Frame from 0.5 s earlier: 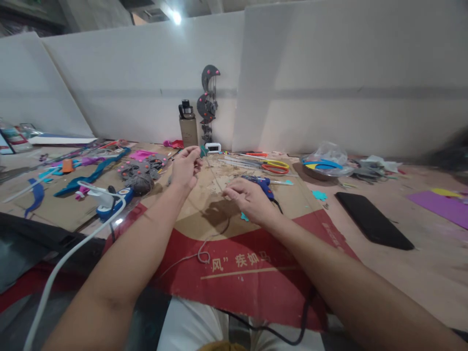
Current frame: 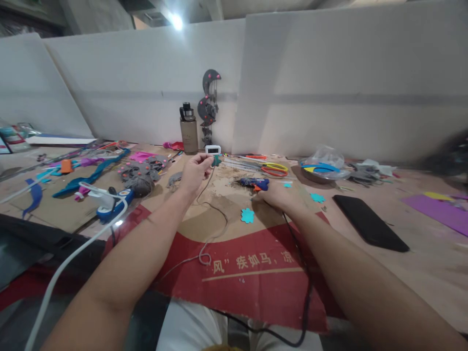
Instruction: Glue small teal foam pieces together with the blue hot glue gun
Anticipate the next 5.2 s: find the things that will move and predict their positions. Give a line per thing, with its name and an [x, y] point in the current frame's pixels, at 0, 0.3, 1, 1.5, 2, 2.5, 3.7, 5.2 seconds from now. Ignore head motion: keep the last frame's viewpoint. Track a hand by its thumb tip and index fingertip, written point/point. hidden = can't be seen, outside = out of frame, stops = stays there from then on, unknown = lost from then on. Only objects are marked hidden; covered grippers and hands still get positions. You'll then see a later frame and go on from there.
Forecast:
blue hot glue gun: [257, 184] [262, 160] [245, 167] [244, 167] [243, 168] [244, 168] hidden hidden
teal foam flower on gray yarn: [216, 160] [218, 165] [217, 166] [218, 166] [218, 166] [218, 166] [233, 173] [238, 181]
left hand: [215, 158]/[212, 159] [217, 162]/[214, 163] [216, 163]/[214, 165] [216, 163]/[214, 165] [217, 163]/[214, 166] [217, 163]/[214, 166] [230, 172]/[228, 173] [235, 180]/[236, 182]
right hand: [259, 194]/[263, 193] [256, 177]/[255, 169] [242, 181]/[240, 172] [241, 182]/[240, 173] [241, 182]/[240, 173] [241, 182]/[240, 173] [239, 180]/[247, 178] [242, 177]/[240, 178]

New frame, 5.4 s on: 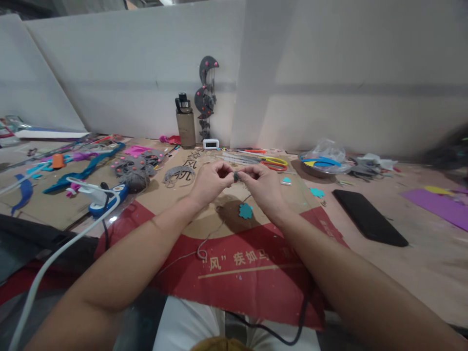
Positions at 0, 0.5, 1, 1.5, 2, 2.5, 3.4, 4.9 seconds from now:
teal foam flower on gray yarn: [236, 176] [236, 179] [236, 178] [237, 179] [238, 179] [236, 179] hidden [215, 156]
left hand: [233, 176]/[234, 177] [238, 176]/[237, 177] [229, 170]/[224, 171] [234, 168]/[233, 173] [238, 182]/[236, 181] [234, 180]/[235, 181] [237, 181]/[238, 182] [214, 154]/[211, 154]
right hand: [239, 173]/[237, 174] [240, 174]/[239, 179] [242, 173]/[243, 177] [241, 175]/[241, 179] [241, 177]/[241, 180] [240, 177]/[239, 179] [241, 177]/[240, 180] [249, 171]/[248, 162]

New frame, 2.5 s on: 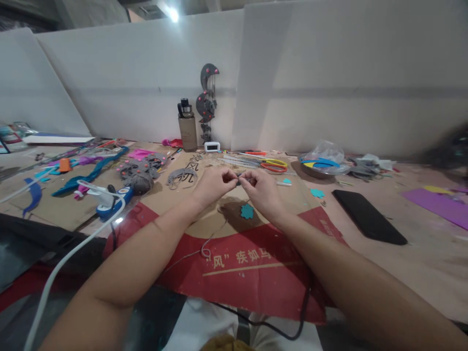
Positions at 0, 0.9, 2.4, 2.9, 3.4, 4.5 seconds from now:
blue hot glue gun: hidden hidden [257, 154] [251, 159] [248, 162] [246, 163]
teal foam flower on gray yarn: [238, 180] hidden [218, 158] stops
left hand: [236, 181]/[237, 182] [239, 182]/[239, 183] [216, 156]/[214, 156] stops
right hand: [242, 178]/[241, 181] [243, 179]/[242, 181] [250, 172]/[249, 163] [246, 174]/[245, 168] [243, 176]/[242, 169] [241, 177]/[241, 169]

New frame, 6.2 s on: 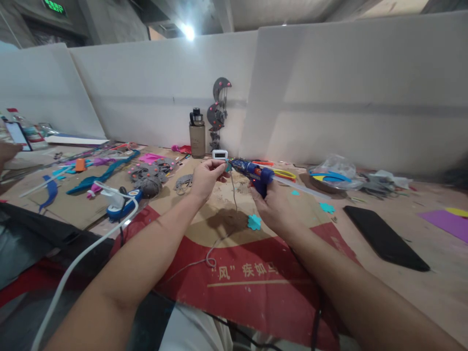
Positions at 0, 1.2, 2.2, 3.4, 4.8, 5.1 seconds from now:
blue hot glue gun: [257, 173] [257, 173] [256, 173] [263, 189] hidden hidden
teal foam flower on gray yarn: [228, 168] [228, 168] [228, 168] [237, 176] [249, 187] [250, 187]
left hand: [229, 164]/[225, 165] [229, 164]/[225, 165] [229, 164]/[226, 166] [236, 178]/[237, 179] [248, 186]/[251, 185] [249, 187]/[251, 187]
right hand: [251, 185]/[250, 176] [252, 186]/[251, 177] [250, 186]/[249, 176] [264, 186]/[273, 190] [253, 180]/[254, 183] [253, 180]/[254, 183]

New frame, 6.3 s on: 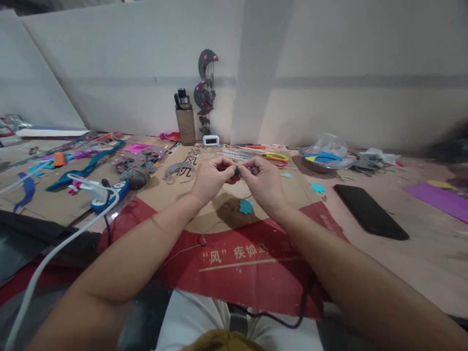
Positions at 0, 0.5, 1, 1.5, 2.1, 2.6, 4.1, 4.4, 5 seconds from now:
blue hot glue gun: hidden hidden hidden hidden hidden [255, 175] [265, 148] [255, 154] [249, 157]
teal foam flower on gray yarn: [238, 173] [237, 174] [238, 177] [234, 172] [224, 158] [210, 153] [221, 157] [221, 155] [225, 158]
left hand: [238, 166]/[235, 169] [241, 169]/[238, 172] [239, 174]/[241, 177] [230, 169]/[231, 171] [221, 153]/[218, 156] [206, 149]/[205, 152] [218, 154]/[216, 157] [218, 153]/[216, 156] [222, 154]/[221, 157]
right hand: [240, 166]/[241, 169] [241, 171]/[243, 173] [240, 175]/[242, 176] [240, 170]/[239, 169] [233, 179]/[232, 182] [258, 182]/[265, 183] [258, 164]/[260, 156] [250, 169]/[250, 157] [246, 171]/[247, 159]

